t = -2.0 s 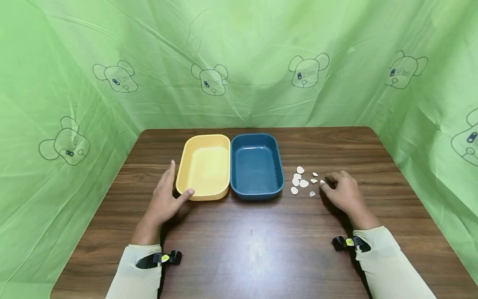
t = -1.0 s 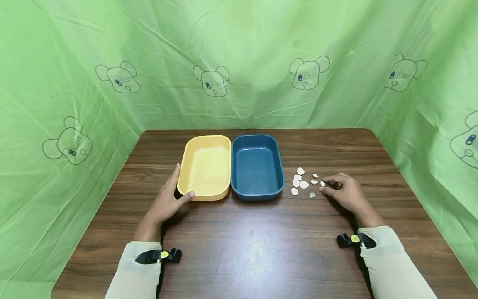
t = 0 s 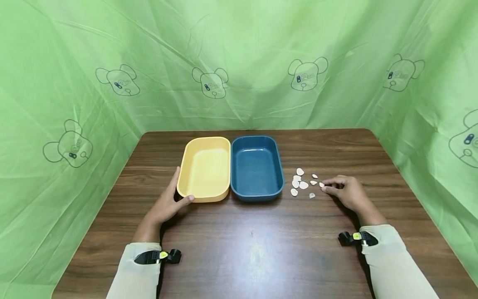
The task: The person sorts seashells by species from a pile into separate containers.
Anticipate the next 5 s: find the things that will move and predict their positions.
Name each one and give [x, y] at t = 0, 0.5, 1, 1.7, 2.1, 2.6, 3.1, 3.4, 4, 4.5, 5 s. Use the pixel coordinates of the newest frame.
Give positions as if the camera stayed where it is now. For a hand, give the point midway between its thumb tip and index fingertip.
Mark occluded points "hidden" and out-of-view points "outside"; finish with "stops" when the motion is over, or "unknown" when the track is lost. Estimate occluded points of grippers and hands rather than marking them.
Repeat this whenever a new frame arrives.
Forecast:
small white seashell: [322, 184] [321, 185] [321, 184] [323, 180] [319, 174] [308, 168] [291, 165] [282, 163] [272, 161] [270, 173] [270, 173]
right hand: [323, 187] [323, 188] [323, 186] [324, 182] [322, 177] [309, 170] [291, 166] [281, 165] [271, 163] [270, 162] [275, 163]

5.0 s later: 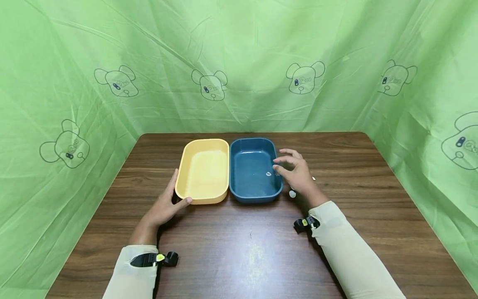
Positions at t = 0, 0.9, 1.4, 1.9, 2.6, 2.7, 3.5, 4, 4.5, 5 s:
right hand: [274, 164] [298, 171] [312, 176] [316, 177] [315, 178] [314, 178] [314, 179] [316, 178] [314, 178] [311, 180]

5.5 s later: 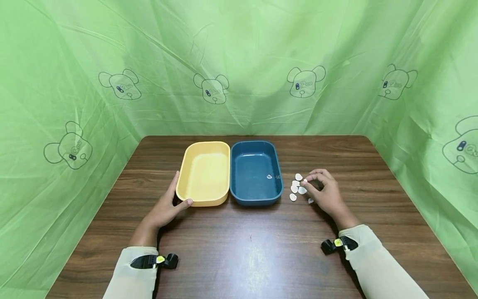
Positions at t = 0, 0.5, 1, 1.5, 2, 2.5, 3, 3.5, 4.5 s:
small white seashell: [305, 180] [299, 181] [289, 176] [280, 176] [241, 195] stops
right hand: [305, 184] [298, 184] [288, 179] [278, 179] [278, 177] [281, 176] [290, 176] [300, 177] [308, 183]

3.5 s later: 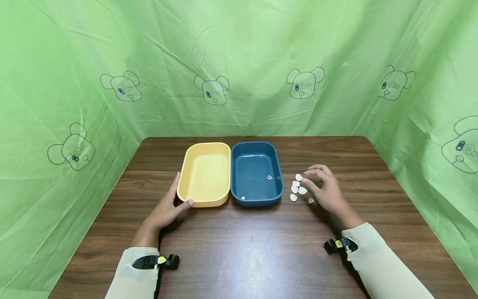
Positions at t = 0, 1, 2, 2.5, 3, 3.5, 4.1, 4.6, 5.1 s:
small white seashell: [312, 189] [312, 189] [312, 188] [312, 188] [312, 188] [312, 186] [313, 183] [311, 182] [304, 180]
right hand: [303, 179] [311, 184] [312, 188] [312, 190] [312, 190] [312, 189] [313, 185] [310, 183] [302, 180]

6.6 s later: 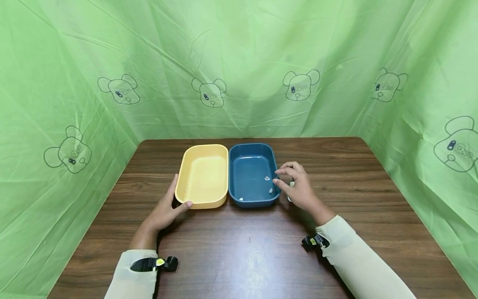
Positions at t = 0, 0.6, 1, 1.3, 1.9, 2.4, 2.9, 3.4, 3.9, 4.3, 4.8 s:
right hand: [274, 178] [279, 179] [285, 179] [290, 181] [303, 183] [308, 187] [308, 194] [309, 199] stops

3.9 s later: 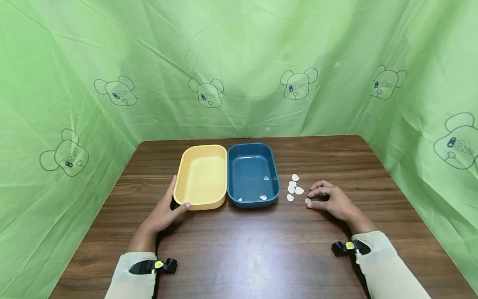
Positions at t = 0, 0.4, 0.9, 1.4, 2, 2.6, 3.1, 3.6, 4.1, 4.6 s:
small grey seashell: [308, 201] [308, 201] [308, 201] [307, 201] [309, 199] [309, 195] [306, 191] [299, 186] [287, 181] [279, 179]
right hand: [308, 203] [308, 203] [307, 202] [307, 203] [309, 200] [308, 197] [305, 192] [297, 187] [286, 182] [278, 180]

